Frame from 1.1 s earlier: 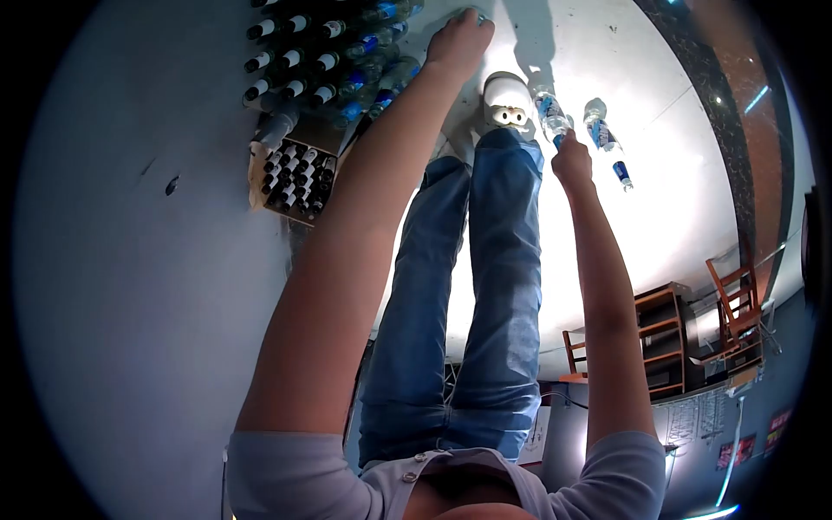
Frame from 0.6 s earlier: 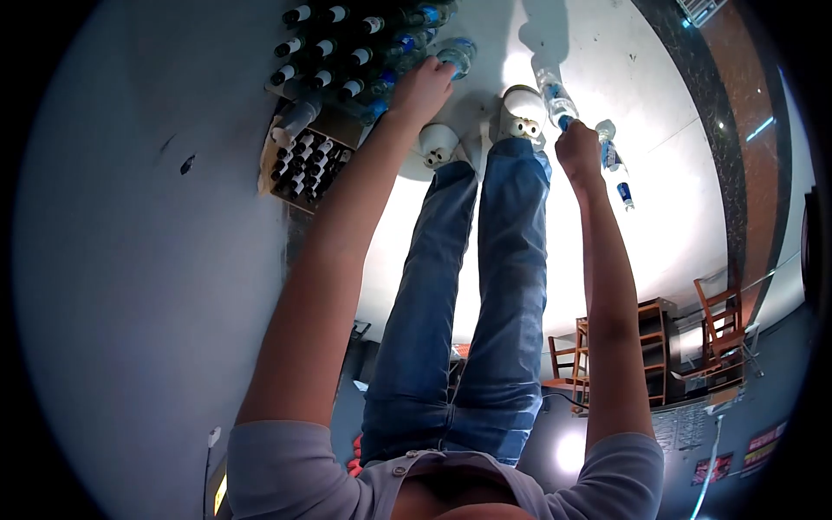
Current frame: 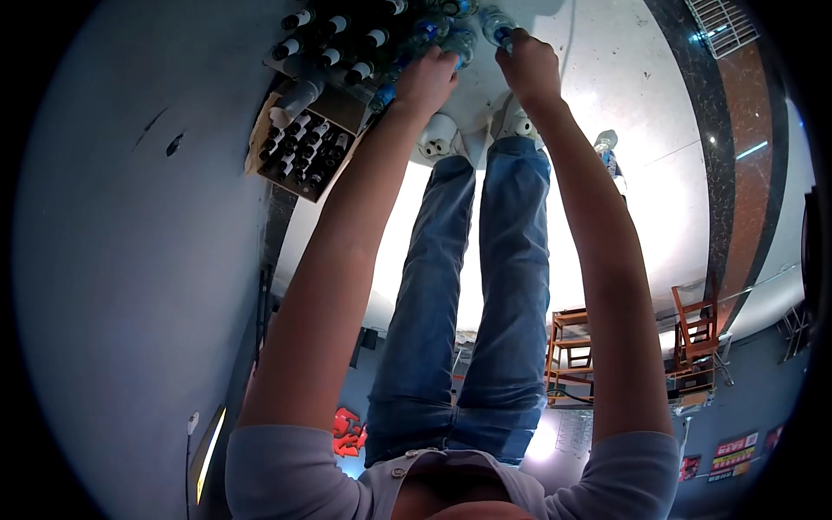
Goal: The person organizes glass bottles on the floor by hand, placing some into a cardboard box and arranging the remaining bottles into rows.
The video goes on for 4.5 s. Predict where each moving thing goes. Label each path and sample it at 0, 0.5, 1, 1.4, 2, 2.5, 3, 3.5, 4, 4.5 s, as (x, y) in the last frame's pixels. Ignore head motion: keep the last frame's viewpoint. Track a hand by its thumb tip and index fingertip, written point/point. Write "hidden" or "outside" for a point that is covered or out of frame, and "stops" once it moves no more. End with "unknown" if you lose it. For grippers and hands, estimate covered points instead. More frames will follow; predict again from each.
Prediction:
clear glass bottle with blue label: (458, 47) (444, 57) (456, 67) (458, 77) (458, 77) hidden hidden hidden hidden hidden
clear glass bottle with blue label: (498, 27) (477, 29) (472, 33) (472, 33) (472, 33) (472, 33) hidden hidden hidden hidden
clear glass bottle with blue label: hidden (579, 170) (579, 170) (579, 170) (582, 172) (559, 117) (514, 3) (509, 0) (512, 6) (492, 38)
clear glass bottle with blue label: (610, 159) (610, 159) (610, 159) (610, 159) (616, 172) (627, 103) outside outside outside (525, 5)
left hand: (454, 75)/(452, 60) (452, 84)/(451, 67) (457, 87)/(460, 62) (549, 171)/(565, 158) (582, 217)/(584, 214) (571, 135)/(569, 114) (532, 28)/(520, 10) (516, 21)/(510, 1) (521, 28)/(507, 3) (492, 83)/(484, 77)
right hand: (507, 49)/(512, 48) (476, 53)/(480, 46) (526, 79)/(535, 69) (631, 195)/(637, 198) (621, 204)/(627, 204) (639, 132)/(648, 135) (583, 13)/(598, 10) outside outside (541, 89)/(544, 85)

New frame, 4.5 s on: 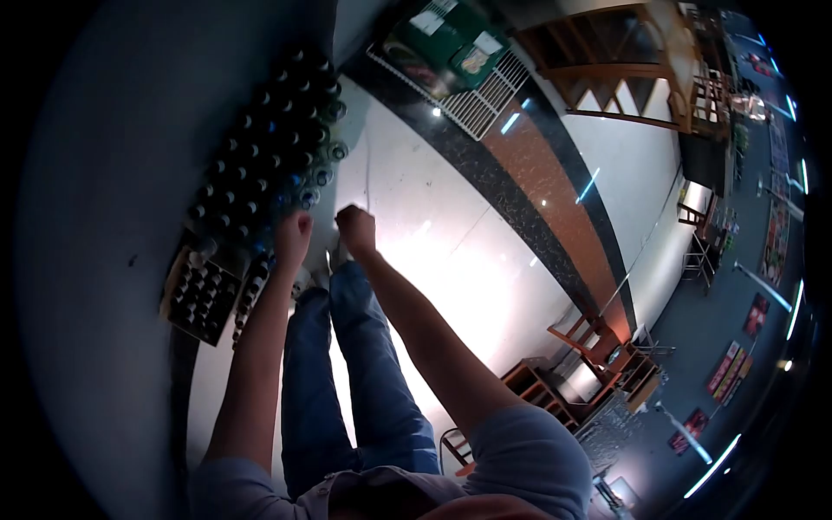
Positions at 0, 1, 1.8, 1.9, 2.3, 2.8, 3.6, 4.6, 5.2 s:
left hand: (311, 220)/(307, 218) (240, 451)/(233, 438) (270, 476)/(261, 438) (297, 443)/(283, 411) (314, 433)/(312, 411) (262, 394)/(247, 395) (232, 342)/(227, 341) (261, 362)/(256, 361) (269, 437)/(270, 427)
right hand: (337, 217)/(339, 214) (253, 400)/(260, 403) (278, 424)/(266, 418) (287, 452)/(278, 438) (312, 448)/(311, 434) (284, 353)/(288, 343) (242, 330)/(236, 328) (249, 355)/(239, 353) (333, 459)/(336, 446)

